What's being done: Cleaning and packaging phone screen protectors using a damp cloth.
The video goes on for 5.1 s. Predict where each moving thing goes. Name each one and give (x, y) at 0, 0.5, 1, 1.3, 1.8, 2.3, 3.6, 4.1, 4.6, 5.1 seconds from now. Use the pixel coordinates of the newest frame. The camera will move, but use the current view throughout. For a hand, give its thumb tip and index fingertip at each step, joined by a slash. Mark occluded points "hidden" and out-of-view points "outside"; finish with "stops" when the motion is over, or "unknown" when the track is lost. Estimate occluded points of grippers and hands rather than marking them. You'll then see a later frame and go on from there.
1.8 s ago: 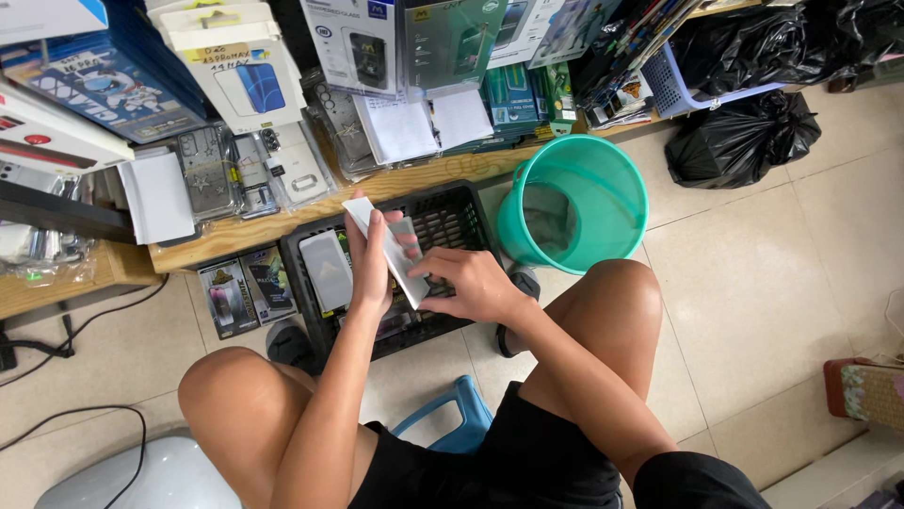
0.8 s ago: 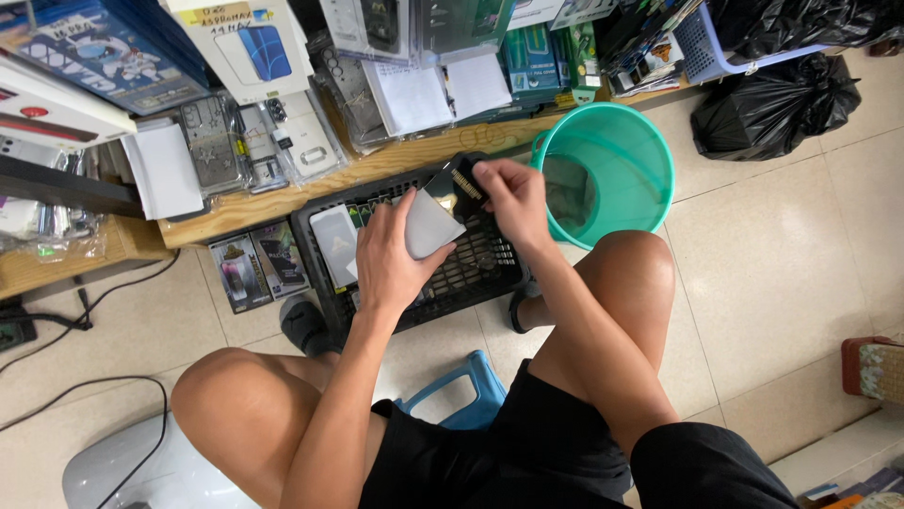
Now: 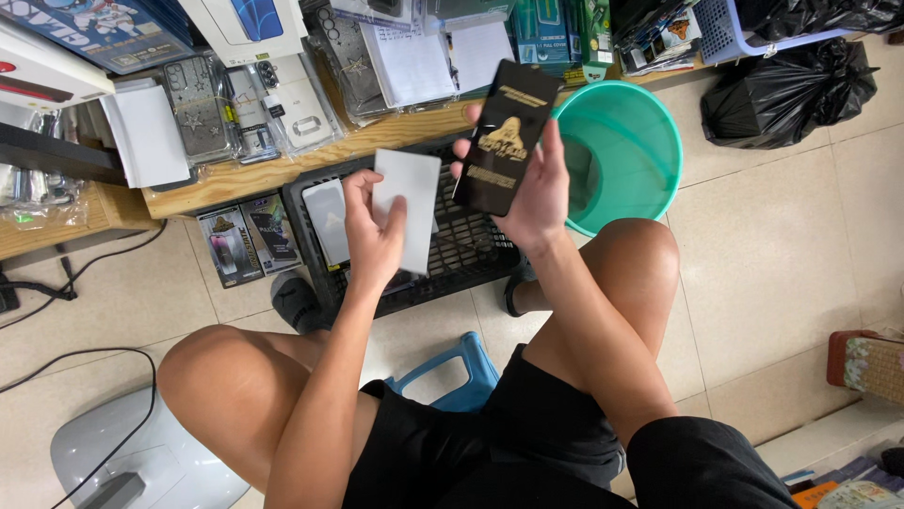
black screen protector with gold print: (504, 139) (437, 194) (412, 189) (411, 190) (412, 189) (411, 187) (382, 175) (396, 184) (404, 186) (410, 190)
translucent white sleeve: (407, 208) (391, 150) (358, 147) (354, 146) (352, 143) (351, 143) (385, 128) (348, 163) (357, 169) (366, 182)
left hand: (400, 200)/(379, 180) (400, 182)/(403, 164) (377, 185)/(373, 164) (374, 179)/(371, 158) (373, 176)/(370, 155) (372, 175)/(367, 152) (379, 185)/(387, 173) (380, 181)/(375, 164) (391, 184)/(384, 166) (406, 189)/(391, 180)
right hand: (551, 118)/(491, 105) (463, 171)/(420, 179) (437, 171)/(390, 190) (443, 176)/(389, 189) (410, 234)/(398, 194) (456, 179)/(388, 197) (393, 223)/(406, 166) (427, 207)/(428, 172) (429, 200)/(433, 179) (410, 212)/(426, 171)

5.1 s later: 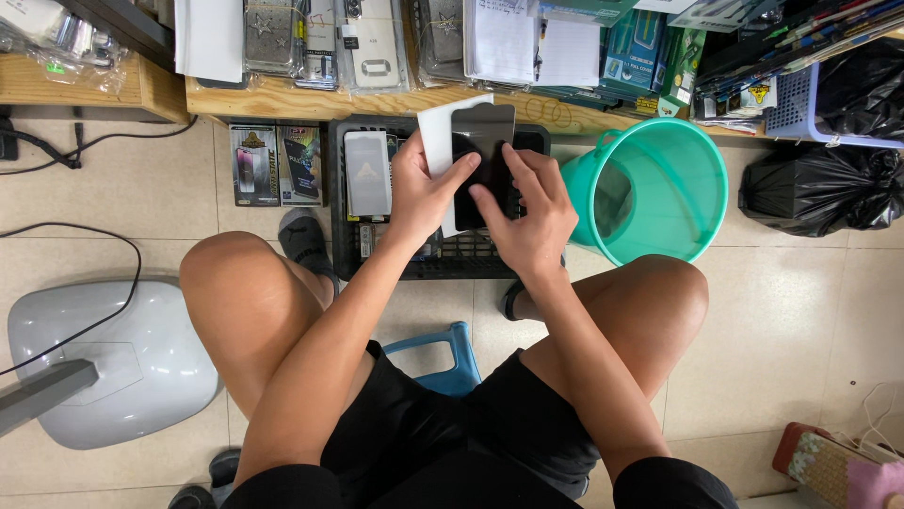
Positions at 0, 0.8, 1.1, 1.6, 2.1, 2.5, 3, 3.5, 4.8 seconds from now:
black screen protector with gold print: (482, 163) (617, 125) (582, 133) (587, 131) (590, 133) (580, 134) (551, 132) (519, 161) hidden
translucent white sleeve: (438, 141) (502, 200) (512, 207) (508, 211) (504, 209) (505, 211) (505, 222) (487, 219) (448, 156)
left hand: (475, 161)/(463, 147) (494, 198)/(464, 220) (499, 207)/(488, 220) (503, 211)/(476, 224) (503, 206)/(471, 223) (506, 209)/(465, 224) (509, 217)/(488, 233) (500, 204)/(482, 223) (410, 131)/(443, 143)
right hand: (476, 184)/(508, 149) (668, 140)/(594, 103) (632, 140)/(552, 110) (632, 136)/(555, 111) (634, 137)/(558, 117) (624, 138)/(548, 118) (636, 141)/(607, 88) (593, 139)/(542, 141) (440, 204)/(464, 188)

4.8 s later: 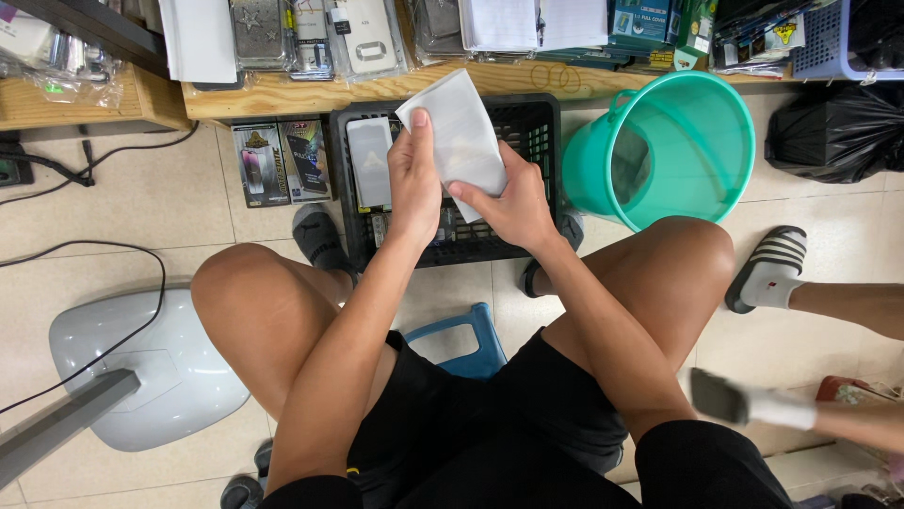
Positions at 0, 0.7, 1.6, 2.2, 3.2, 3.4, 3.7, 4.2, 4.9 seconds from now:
translucent white sleeve: (459, 141) (494, 128) (447, 149) stops
translucent white sleeve: (370, 161) (370, 161) (370, 161) (370, 161) (370, 161) (370, 161) (363, 160) (384, 145) (468, 144)
left hand: (416, 116)/(451, 124) (486, 150)/(492, 141) (528, 216)/(535, 209) (532, 223)/(536, 216) (535, 226)/(539, 217) (528, 223)/(533, 214) (526, 223)/(534, 216) (521, 209)/(525, 199) (490, 131)/(439, 99)
right hand: (453, 189)/(477, 170) (503, 156)/(507, 154) (448, 159)/(468, 147) (459, 169)/(469, 193) (438, 153)/(446, 152) (369, 177)/(385, 169) (373, 172)/(382, 172) (404, 156)/(406, 156) (491, 183)/(490, 173)

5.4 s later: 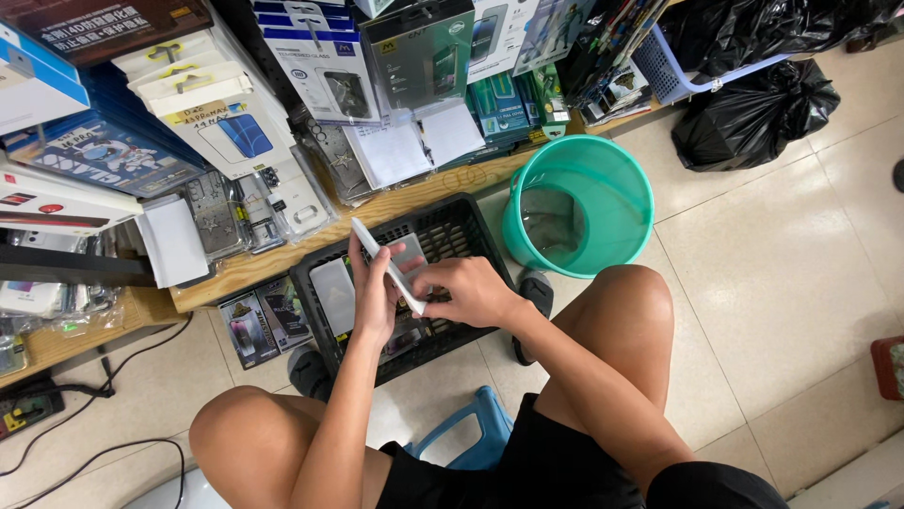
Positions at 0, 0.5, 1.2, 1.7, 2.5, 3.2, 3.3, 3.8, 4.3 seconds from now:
black screen protector with gold print: hidden (424, 242) (419, 228) (474, 193) (395, 271) (389, 276) (383, 275) (381, 273) (364, 265)
translucent white sleeve: (395, 267) (410, 273) (413, 284) (389, 270) (363, 217) (352, 221) (345, 222) (348, 220) (321, 216)
left hand: (387, 251)/(355, 235) (439, 287)/(389, 236) (439, 305)/(405, 244) (384, 263)/(362, 249) (362, 246)/(365, 251) (332, 247)/(357, 286) (323, 248)/(353, 288) (328, 246)/(347, 289) (302, 243)/(330, 284)
right hand: (415, 313)/(422, 299) (440, 234)/(432, 231) (427, 261)/(414, 208) (512, 171)/(447, 169) (415, 248)/(383, 274) (408, 246)/(377, 277) (410, 243)/(379, 273) (408, 239)/(374, 289) (398, 265)/(373, 295)

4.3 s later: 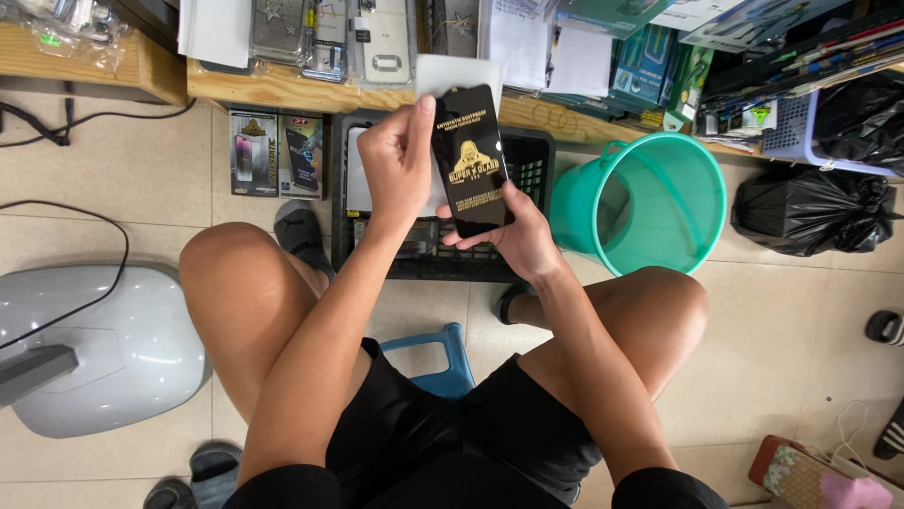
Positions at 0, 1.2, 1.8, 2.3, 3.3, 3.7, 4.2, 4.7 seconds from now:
black screen protector with gold print: (472, 161) (488, 124) (492, 141) (500, 150) (520, 196) (517, 194) (516, 163) (666, 145)
translucent white sleeve: (456, 79) (444, 80) (483, 62) (498, 77) (516, 138) (527, 135) (475, 146) (513, 194)
left hand: (422, 99)/(425, 161) (464, 131)/(397, 70) (477, 140)/(481, 112) (480, 146)/(486, 146) (500, 183)/(510, 175) (503, 184)/(508, 181) (493, 170)/(483, 161) (512, 194)/(498, 213)
right hand: (510, 180)/(454, 197) (492, 175)/(520, 134) (503, 187)/(530, 146) (522, 176)/(545, 144) (514, 194)/(562, 141) (607, 149)/(585, 140) (483, 194)/(548, 133) (721, 161)/(662, 106)

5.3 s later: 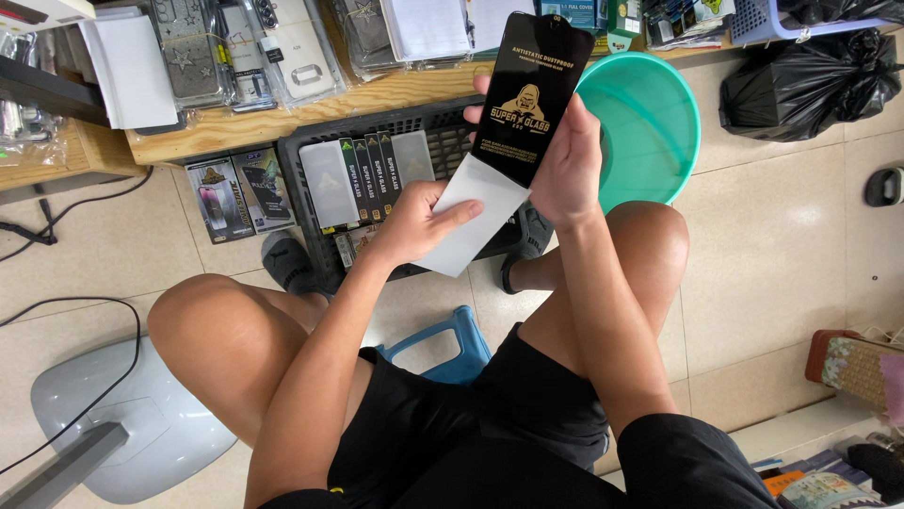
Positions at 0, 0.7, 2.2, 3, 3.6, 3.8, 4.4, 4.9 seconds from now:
black screen protector with gold print: (533, 102) (473, 142) hidden hidden hidden hidden hidden hidden
translucent white sleeve: (469, 215) (450, 217) (418, 156) (419, 150) (427, 143) (432, 145) (406, 150) (415, 152)
left hand: (480, 209)/(442, 226) (464, 186)/(467, 201) (386, 144)/(398, 148) (386, 142)/(398, 136) (394, 133)/(401, 127) (394, 133)/(399, 125) (346, 127)/(354, 127) (356, 137)/(354, 134)
right hand: (572, 96)/(504, 69) (537, 105)/(483, 108) (441, 157)/(441, 162) (452, 144)/(445, 145) (463, 139)/(460, 145) (470, 138)/(468, 147) (447, 165)/(452, 170) (461, 153)/(463, 162)

